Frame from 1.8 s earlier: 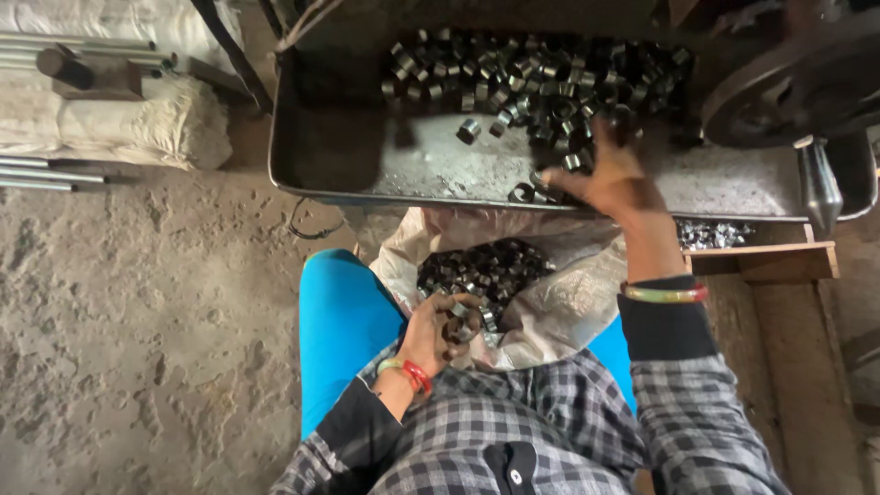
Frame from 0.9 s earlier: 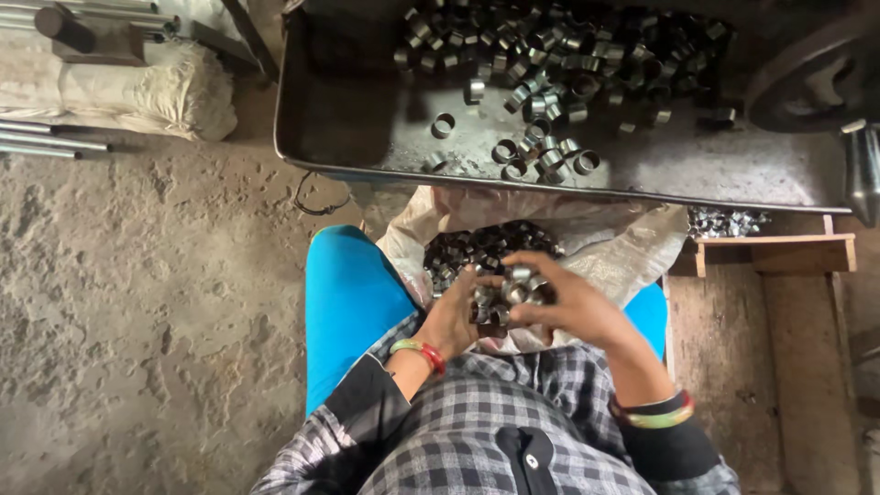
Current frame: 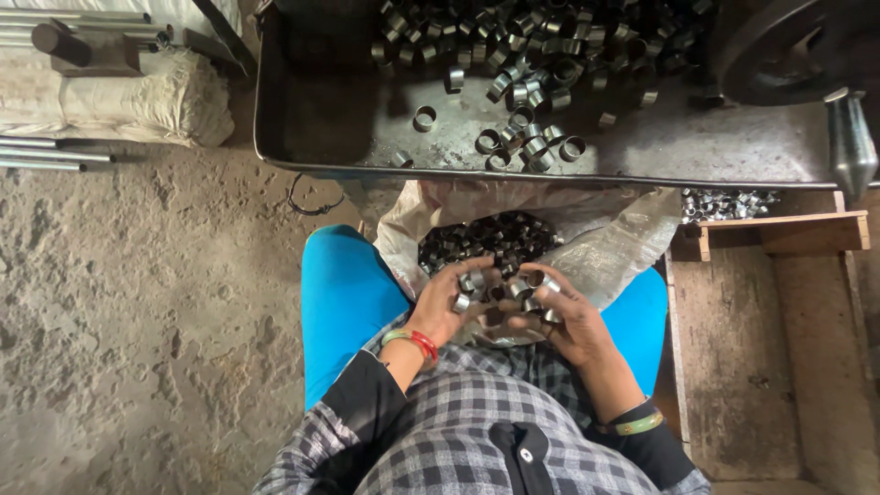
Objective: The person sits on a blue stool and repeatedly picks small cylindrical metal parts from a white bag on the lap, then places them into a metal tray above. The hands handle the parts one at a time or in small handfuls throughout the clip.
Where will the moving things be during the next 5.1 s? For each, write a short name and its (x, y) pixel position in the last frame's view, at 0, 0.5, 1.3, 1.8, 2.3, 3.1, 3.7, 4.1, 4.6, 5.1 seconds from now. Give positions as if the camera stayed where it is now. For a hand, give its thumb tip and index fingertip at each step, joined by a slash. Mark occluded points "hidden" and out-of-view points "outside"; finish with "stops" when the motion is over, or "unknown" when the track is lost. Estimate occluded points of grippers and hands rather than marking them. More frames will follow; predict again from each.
handful of metal rings: hidden hidden (525, 112) (515, 153) (514, 256) hidden hidden hidden hidden hidden
handful of metal rings: hidden hidden hidden hidden hidden hidden (479, 90) (438, 71) (515, 160) (505, 265)
handful of metal rings: hidden hidden hidden hidden hidden hidden hidden (615, 96) (612, 144) (576, 150)
left hand: (466, 270)/(488, 263) (465, 266)/(478, 255) (517, 138)/(532, 110) (503, 146)/(509, 125) (495, 223)/(523, 226) (502, 112)/(486, 47) (479, 109)/(478, 66) (422, 51)/(433, 26) (487, 159)/(507, 126) (488, 259)/(506, 239)
right hand: (541, 287)/(526, 268) (552, 302)/(528, 255) (653, 153)/(653, 124) (596, 104)/(595, 94) (556, 242)/(540, 227) (529, 122)/(576, 43) (545, 126)/(563, 70) (630, 78)/(622, 70) (642, 114)/(625, 111) (564, 165)/(582, 129)

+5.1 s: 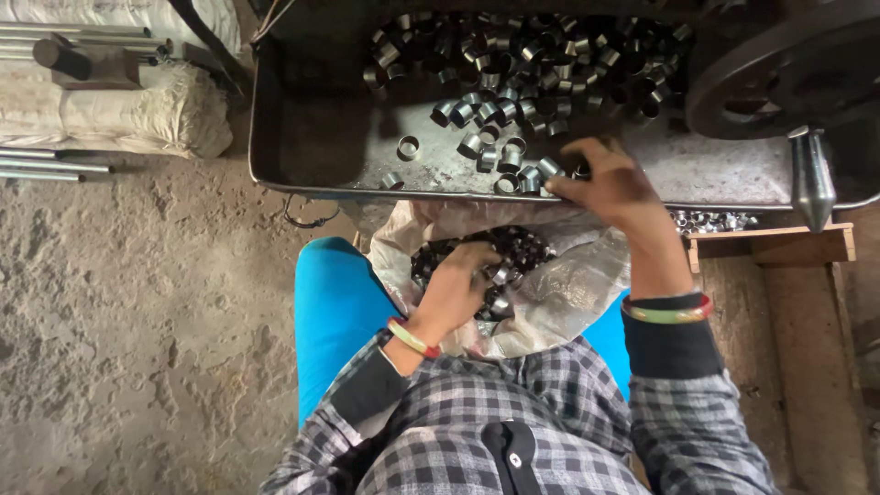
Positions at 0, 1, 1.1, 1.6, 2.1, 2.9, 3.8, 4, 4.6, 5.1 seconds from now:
handful of metal rings: (567, 170) (490, 276) (479, 284) (476, 286) (483, 290) hidden hidden hidden hidden hidden
handful of metal rings: hidden hidden hidden hidden hidden hidden (490, 124) (500, 144) (495, 287) hidden
handful of metal rings: hidden hidden hidden hidden hidden (567, 139) (631, 144) (637, 231) (600, 309) (551, 289)
left hand: (481, 276)/(499, 257) (466, 262)/(496, 251) (465, 263)/(497, 254) (463, 272)/(492, 254) (464, 270)/(483, 268) (467, 163)/(447, 94) (460, 105)/(487, 80) (477, 139)/(501, 107) (478, 286)/(502, 253) (491, 300)/(504, 287)
right hand: (555, 185)/(572, 149) (507, 267)/(488, 256) (505, 273)/(484, 261) (510, 276)/(508, 253) (554, 204)/(562, 180) (552, 158)/(570, 133) (668, 139)/(645, 132) (665, 216)/(636, 215) (616, 289)/(590, 287) (592, 263)/(545, 258)

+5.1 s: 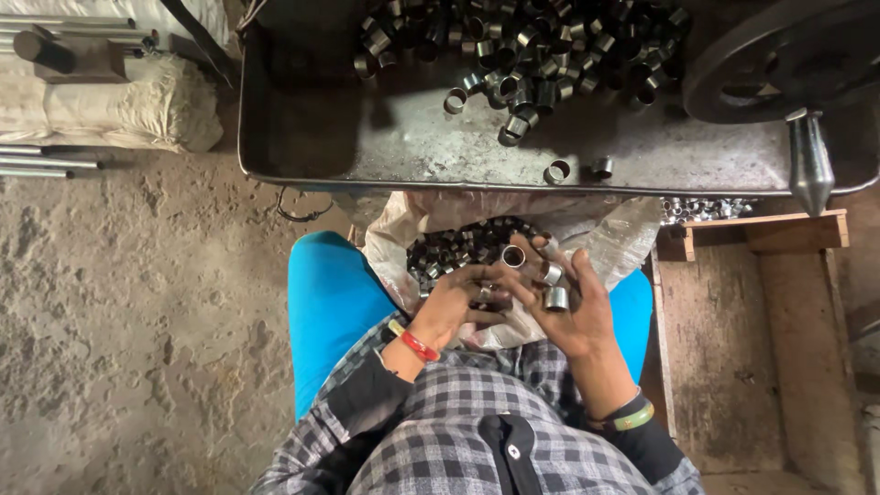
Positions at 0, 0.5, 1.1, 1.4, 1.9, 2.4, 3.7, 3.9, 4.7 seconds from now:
handful of metal rings: (543, 275) (451, 291) (460, 292) (456, 285) (468, 280) (467, 282) (468, 284) hidden hidden
handful of metal rings: hidden hidden hidden (539, 112) (497, 229) (496, 269) hidden hidden hidden
left hand: (483, 288)/(497, 274) (446, 287)/(463, 275) (461, 286)/(474, 277) (449, 275)/(470, 270) (457, 264)/(491, 264) (458, 262)/(489, 259) (448, 271)/(462, 259) (440, 275)/(451, 263) (443, 292)/(456, 276)
right hand: (584, 249)/(537, 244) (508, 280)/(507, 265) (524, 185)/(522, 163) (539, 149)/(531, 124) (493, 250)/(493, 225) (505, 270)/(494, 250) outside outside outside/(873, 72)

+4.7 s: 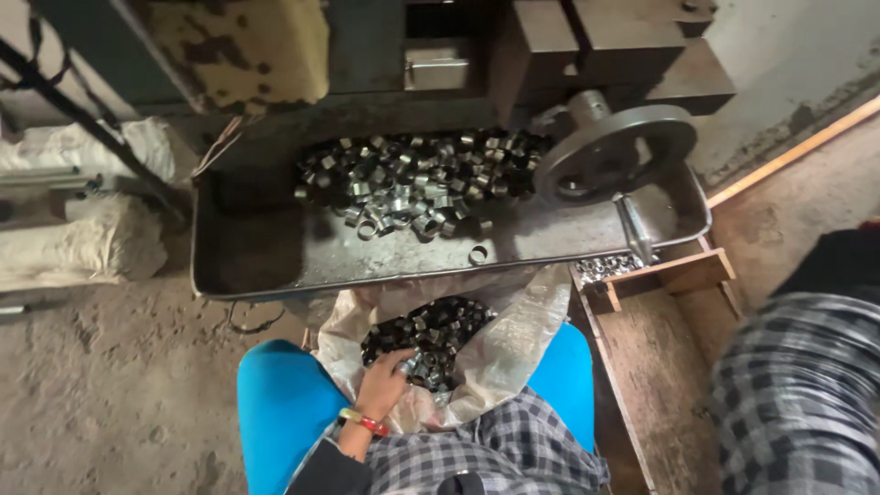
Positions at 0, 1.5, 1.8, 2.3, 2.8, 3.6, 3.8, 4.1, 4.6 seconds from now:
handful of metal rings: hidden (465, 205) (432, 340) (496, 372) (492, 365) (459, 366) (475, 376) stops
left hand: (401, 367)/(411, 349) (377, 349)/(391, 335) (398, 342)/(425, 329) (415, 350)/(447, 340) (404, 351)/(417, 343) (433, 368)/(431, 343) (385, 301)/(387, 289) (343, 264)/(341, 253) (339, 249)/(312, 210)
right hand: (677, 149)/(667, 140) (453, 180)/(455, 161) (436, 343)/(423, 320) (481, 339)/(464, 334) (496, 329)/(469, 342) (454, 359)/(448, 349) (462, 349)/(448, 349) (466, 344)/(452, 346) (468, 352)/(459, 338)

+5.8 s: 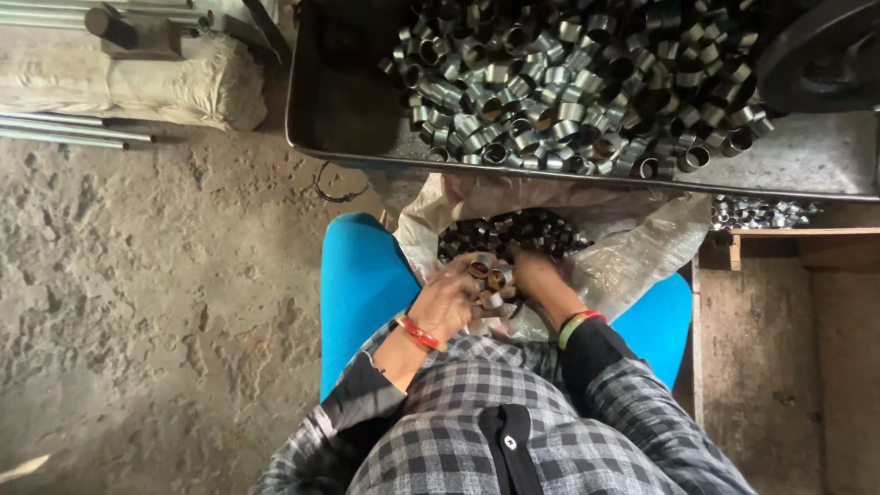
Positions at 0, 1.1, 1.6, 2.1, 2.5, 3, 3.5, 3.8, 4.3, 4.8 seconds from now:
handful of metal rings: (491, 285) (528, 270) (550, 277) (553, 281) (556, 282) (571, 283) (591, 282) (589, 281) (509, 282) (508, 273)
handful of metal rings: hidden hidden hidden (388, 80) (381, 102) (518, 259) (502, 266) hidden hidden hidden
left hand: (472, 284)/(488, 257) (507, 274)/(521, 244) (451, 162)/(445, 123) (402, 98)/(400, 59) (348, 71)/(363, 42) (494, 272)/(520, 214) (503, 278)/(523, 239) (496, 272)/(503, 242) (504, 248)/(535, 252) (519, 269)/(514, 241)
right hand: (504, 275)/(506, 257) (540, 251)/(525, 256) (551, 250)/(542, 265) (558, 247)/(543, 262) (566, 249)/(547, 261) (579, 254)/(561, 261) (602, 253)/(584, 260) (608, 249)/(577, 257) (679, 244)/(641, 217) (732, 120)/(782, 91)

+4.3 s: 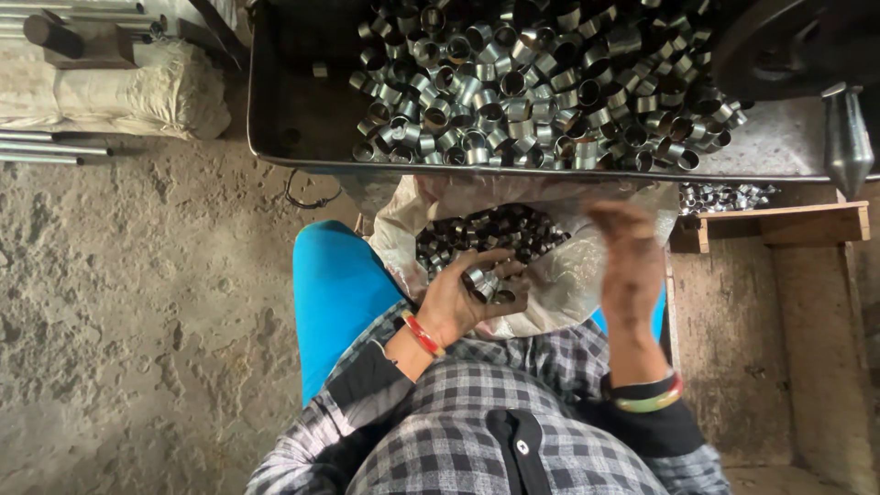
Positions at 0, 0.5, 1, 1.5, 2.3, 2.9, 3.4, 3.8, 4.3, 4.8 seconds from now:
handful of metal rings: hidden hidden hidden (396, 104) (406, 128) hidden hidden hidden hidden hidden
handful of metal rings: hidden hidden hidden hidden (777, 236) (572, 298) (498, 291) (499, 300) (492, 292) (492, 288)
handful of metal rings: hidden hidden hidden hidden hidden hidden hidden hidden (701, 131) (736, 171)
left hand: (478, 250)/(508, 252) (494, 269)/(488, 242) (442, 152)/(384, 71) (402, 124)/(393, 80) (368, 104)/(401, 97) (477, 276)/(474, 270) (491, 272)/(514, 276) (503, 289)/(520, 277) (489, 268)/(509, 269) (486, 260)/(508, 262)
right hand: (643, 237)/(606, 213) (686, 114)/(730, 84) (626, 155)/(699, 65) (726, 101)/(743, 77) (832, 184)/(790, 182) (598, 258)/(561, 265) (499, 305)/(507, 259) (674, 175)/(709, 140) (682, 136)/(724, 89) (764, 134)/(740, 133)

